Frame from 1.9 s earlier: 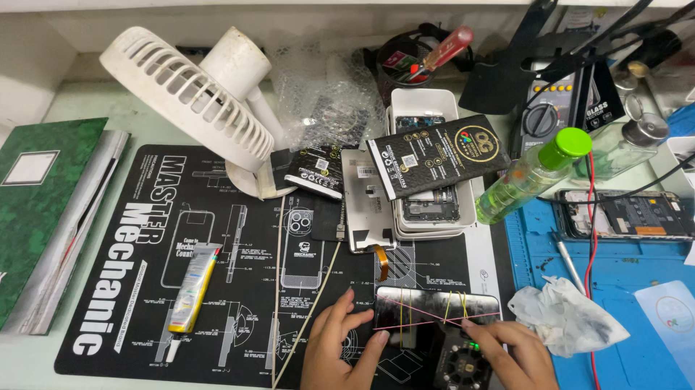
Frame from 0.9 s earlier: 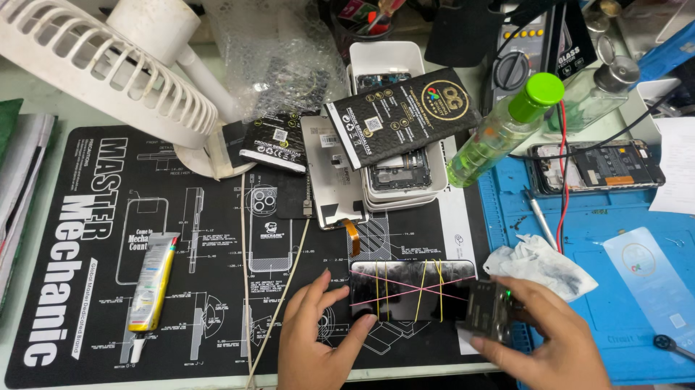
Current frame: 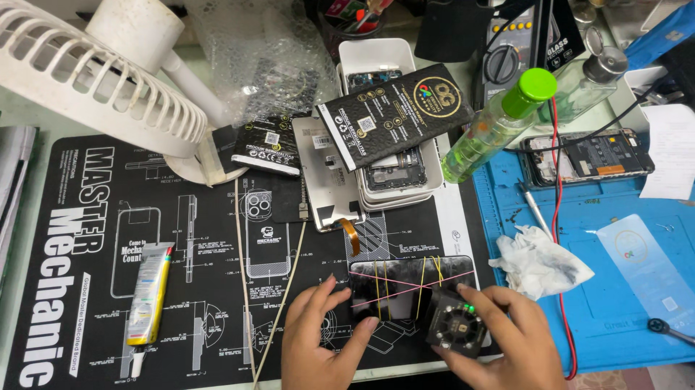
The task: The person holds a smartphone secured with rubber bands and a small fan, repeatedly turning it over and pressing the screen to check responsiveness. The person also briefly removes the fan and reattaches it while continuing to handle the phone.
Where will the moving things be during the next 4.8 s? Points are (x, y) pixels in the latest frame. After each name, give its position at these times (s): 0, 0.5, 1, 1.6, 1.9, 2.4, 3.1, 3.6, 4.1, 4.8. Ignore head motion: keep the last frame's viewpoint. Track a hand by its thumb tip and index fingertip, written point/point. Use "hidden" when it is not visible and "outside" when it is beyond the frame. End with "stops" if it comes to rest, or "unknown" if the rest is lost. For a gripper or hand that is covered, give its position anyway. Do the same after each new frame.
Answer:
purple smartphone wrapped in rubber bands: (412, 288) (399, 296) (393, 303) (384, 330) (384, 348) stops
small black fan with green light: (458, 323) (483, 268) (468, 246) (426, 247) (385, 255) (358, 264) (412, 270) (422, 274) (359, 252) (347, 296)
silver display panel with orange flex cable: (327, 173) (327, 173) (327, 173) (327, 173) (327, 173) (327, 173) (324, 173) (326, 159) stops
left hand: (370, 323)/(332, 278) (368, 323)/(330, 279) (368, 322)/(329, 277) (371, 329)/(322, 276) (297, 321)/(298, 275) (301, 323)/(302, 278) (333, 259)/(339, 240) (340, 223)/(329, 185) (309, 219)/(296, 190) (279, 323)/(300, 275)
right hand: (449, 348)/(466, 290) (471, 293)/(486, 236) (461, 276)/(461, 216) (427, 283)/(418, 221) (387, 292)/(377, 229) (356, 300)/(353, 238) (411, 311)/(400, 235) (422, 316)/(411, 241) (357, 286)/(363, 223) (354, 330)/(338, 269)

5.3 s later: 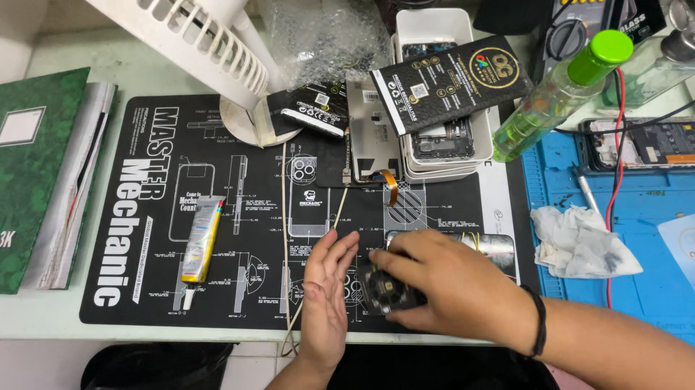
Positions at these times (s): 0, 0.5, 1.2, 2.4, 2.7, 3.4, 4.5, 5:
small black fan with green light: (389, 289) (388, 281) (386, 295) (425, 228) (423, 229) (539, 213) (468, 311) (426, 300)
crumpled white tissue: (581, 243) (581, 243) (581, 243) (581, 243) (581, 243) (581, 243) (581, 243) (592, 231)
left hand: (302, 280)/(333, 231) (308, 273)/(334, 232) (315, 271)/(327, 231) (320, 270)/(335, 234) (319, 271)/(335, 235) (321, 270)/(340, 236) (455, 334)/(446, 273) (428, 324)/(409, 272)
right hand: (393, 315)/(372, 253) (394, 313)/(372, 252) (398, 325)/(368, 266) (420, 260)/(425, 200) (421, 263)/(416, 205) (532, 247)/(537, 192) (475, 338)/(466, 273) (588, 263)/(595, 230)

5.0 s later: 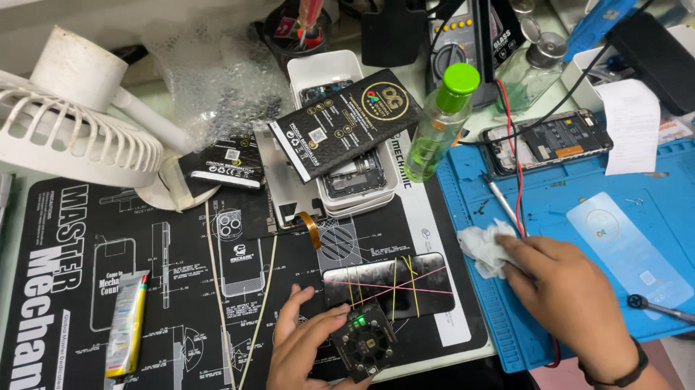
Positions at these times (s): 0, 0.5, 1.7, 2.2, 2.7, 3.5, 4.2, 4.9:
small black fan with green light: (366, 340) (381, 338) (355, 351) (317, 325) (314, 281) (329, 276) (338, 268) (463, 270)
crumpled white tissue: (489, 248) (523, 235) stops
left hand: (372, 364)/(345, 315) (378, 363)/(358, 315) (257, 359)/(269, 295) (254, 354)/(267, 295) (253, 351)/(266, 295) (252, 350)/(266, 296) (252, 348)/(266, 295) (254, 347)/(272, 294)
right hand: (505, 271)/(503, 239) (528, 303)/(549, 245) (376, 378)/(338, 318) (321, 358)/(308, 288) (313, 330)/(313, 268) (337, 313)/(327, 253) (346, 304)/(334, 243) (465, 304)/(459, 240)

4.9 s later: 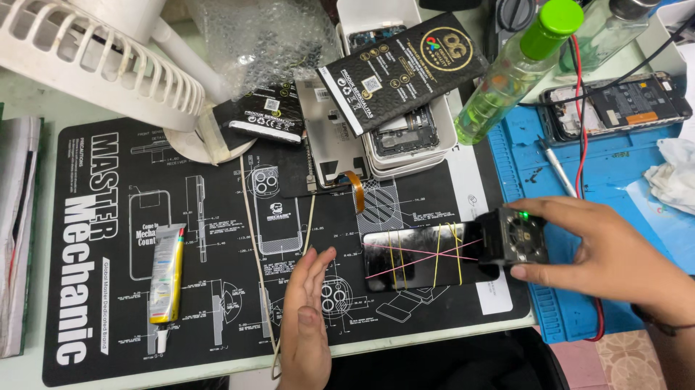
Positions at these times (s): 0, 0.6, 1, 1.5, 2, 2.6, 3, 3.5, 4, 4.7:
small black fan with green light: (515, 237) (524, 254) (512, 277) (466, 288) (433, 295) (408, 297) (463, 298) (516, 289) (521, 254) (516, 255)
right hand: (516, 272)/(512, 206) (520, 293)/(531, 226) (506, 307)/(519, 241) (466, 315)/(469, 253) (434, 321)/(429, 258) (410, 327)/(402, 260) (463, 325)/(467, 258) (518, 318)/(518, 249) (525, 297)/(530, 230) (521, 289)/(516, 226)

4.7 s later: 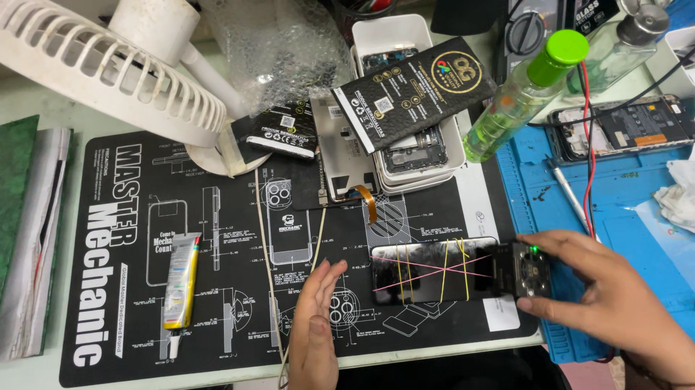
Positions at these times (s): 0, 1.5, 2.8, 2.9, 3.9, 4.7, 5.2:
small black fan with green light: (522, 271) (382, 248) (359, 283) (359, 293) (414, 322) (448, 322) (463, 324)
right hand: (527, 306)/(523, 242) (389, 287)/(375, 221) (370, 310)/(348, 252) (374, 324)/(346, 266) (424, 351)/(410, 298) (451, 353)/(447, 299) (467, 355)/(464, 298)

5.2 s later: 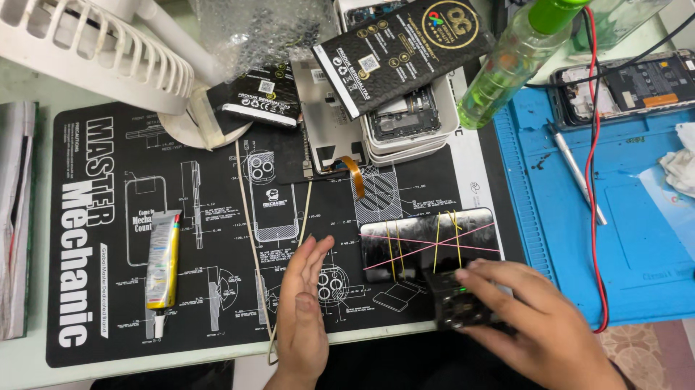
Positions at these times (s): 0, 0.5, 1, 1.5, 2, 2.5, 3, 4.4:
purple smartphone wrapped in rubber bands: (430, 245) (430, 245) (432, 247) (432, 247) (429, 256) (455, 224) (421, 239) (421, 236)
small black fan with green light: (462, 300) (520, 283) (528, 223) (517, 217) (510, 230) (583, 203) (528, 252) (495, 271)
right hand: (465, 331)/(463, 274) (524, 317)/(540, 250) (530, 259)/(548, 210) (521, 256)/(531, 193) (531, 257)/(520, 203) (608, 237)/(580, 183) (525, 290)/(550, 220) (497, 300)/(515, 240)

